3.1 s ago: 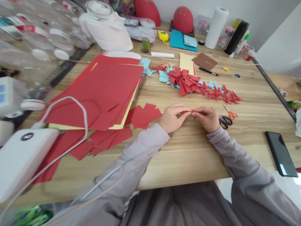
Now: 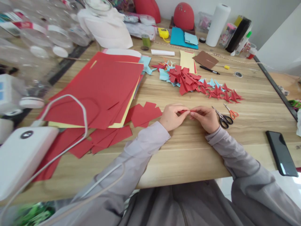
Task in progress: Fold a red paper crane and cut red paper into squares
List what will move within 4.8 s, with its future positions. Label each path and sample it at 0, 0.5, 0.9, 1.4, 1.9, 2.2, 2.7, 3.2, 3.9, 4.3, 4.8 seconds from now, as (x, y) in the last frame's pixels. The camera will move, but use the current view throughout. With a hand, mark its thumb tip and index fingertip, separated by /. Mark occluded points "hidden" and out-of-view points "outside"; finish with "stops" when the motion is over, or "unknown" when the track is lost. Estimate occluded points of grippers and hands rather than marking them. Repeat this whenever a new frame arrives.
left hand: (190, 111)/(191, 114) (190, 110)/(192, 113) (191, 111)/(192, 113) (190, 111)/(191, 109) (191, 111)/(191, 111) (191, 113)/(190, 118) (191, 111)/(191, 114) (193, 109)/(190, 113) (192, 112)/(192, 110) (191, 108)/(189, 107) (190, 109)/(190, 109)

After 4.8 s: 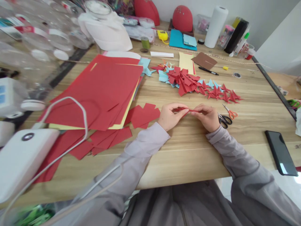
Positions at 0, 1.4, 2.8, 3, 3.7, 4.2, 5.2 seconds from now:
left hand: (189, 110)/(189, 110) (188, 110)/(190, 111) (194, 112)/(189, 110) (192, 111)/(187, 110) (192, 111)/(183, 111) (190, 107)/(182, 108) (190, 107)/(183, 108)
right hand: (190, 113)/(192, 113) (191, 113)/(192, 114) (192, 112)/(193, 114) (188, 114)/(190, 114) (197, 106)/(194, 115) (195, 109)/(198, 105) (193, 109)/(198, 108)

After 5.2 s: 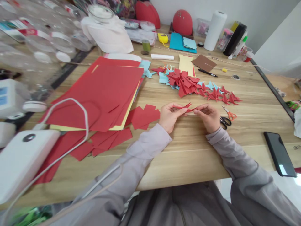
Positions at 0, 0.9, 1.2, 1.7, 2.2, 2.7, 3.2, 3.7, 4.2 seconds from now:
right hand: (193, 111)/(197, 110) (192, 114)/(192, 115) (202, 104)/(199, 115) (193, 112)/(193, 112) (191, 114)/(192, 114) (190, 117)/(191, 113) (192, 113)/(193, 114) (190, 115)/(191, 112) (192, 113)/(194, 108)

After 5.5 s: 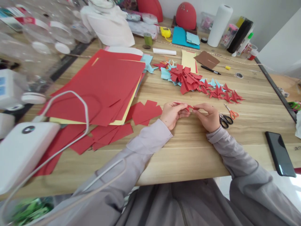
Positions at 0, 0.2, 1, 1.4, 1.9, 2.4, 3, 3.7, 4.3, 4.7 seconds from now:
left hand: (188, 105)/(187, 106) (188, 105)/(187, 106) (189, 106)/(188, 107) (186, 105)/(187, 106) (188, 106)/(188, 107) (185, 104)/(186, 105) (189, 106)/(186, 105) (194, 109)/(190, 106) stops
right hand: (193, 110)/(191, 108) (193, 110)/(191, 109) (194, 109)/(191, 111) (193, 110)/(192, 105) (195, 109)/(191, 110) (200, 104)/(202, 99) (199, 105)/(198, 108) (192, 111)/(191, 110) (191, 112)/(195, 113) (196, 109)/(194, 112)

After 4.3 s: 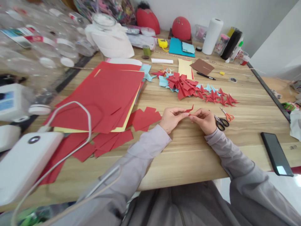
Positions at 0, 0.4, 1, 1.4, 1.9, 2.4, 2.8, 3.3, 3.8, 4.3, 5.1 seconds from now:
red folded paper crane: (188, 111) (189, 113) (187, 113) (187, 112) (187, 112) (185, 113) (186, 113) (188, 113) (185, 110) (178, 108) (180, 109)
black-handled scissors: (219, 121) (219, 121) (219, 121) (219, 121) (219, 121) (219, 121) (219, 121) (219, 121) (218, 122) (202, 129) (191, 135)
left hand: (191, 114)/(188, 111) (190, 114)/(188, 110) (189, 115)/(186, 112) (188, 113)/(186, 111) (190, 114)/(186, 112) (191, 117)/(185, 113) (191, 116)/(185, 113) (190, 115)/(185, 113) (186, 107)/(186, 111) (184, 110)/(179, 113) (183, 112)/(183, 113)
right hand: (188, 117)/(192, 117) (193, 114)/(191, 117) (190, 117)/(189, 120) (189, 117)/(189, 119) (188, 117)/(188, 120) (189, 116)/(188, 122) (189, 116)/(189, 121) (189, 116)/(188, 123) (222, 127)/(221, 125) (205, 136)/(203, 128) (196, 136)/(184, 138)

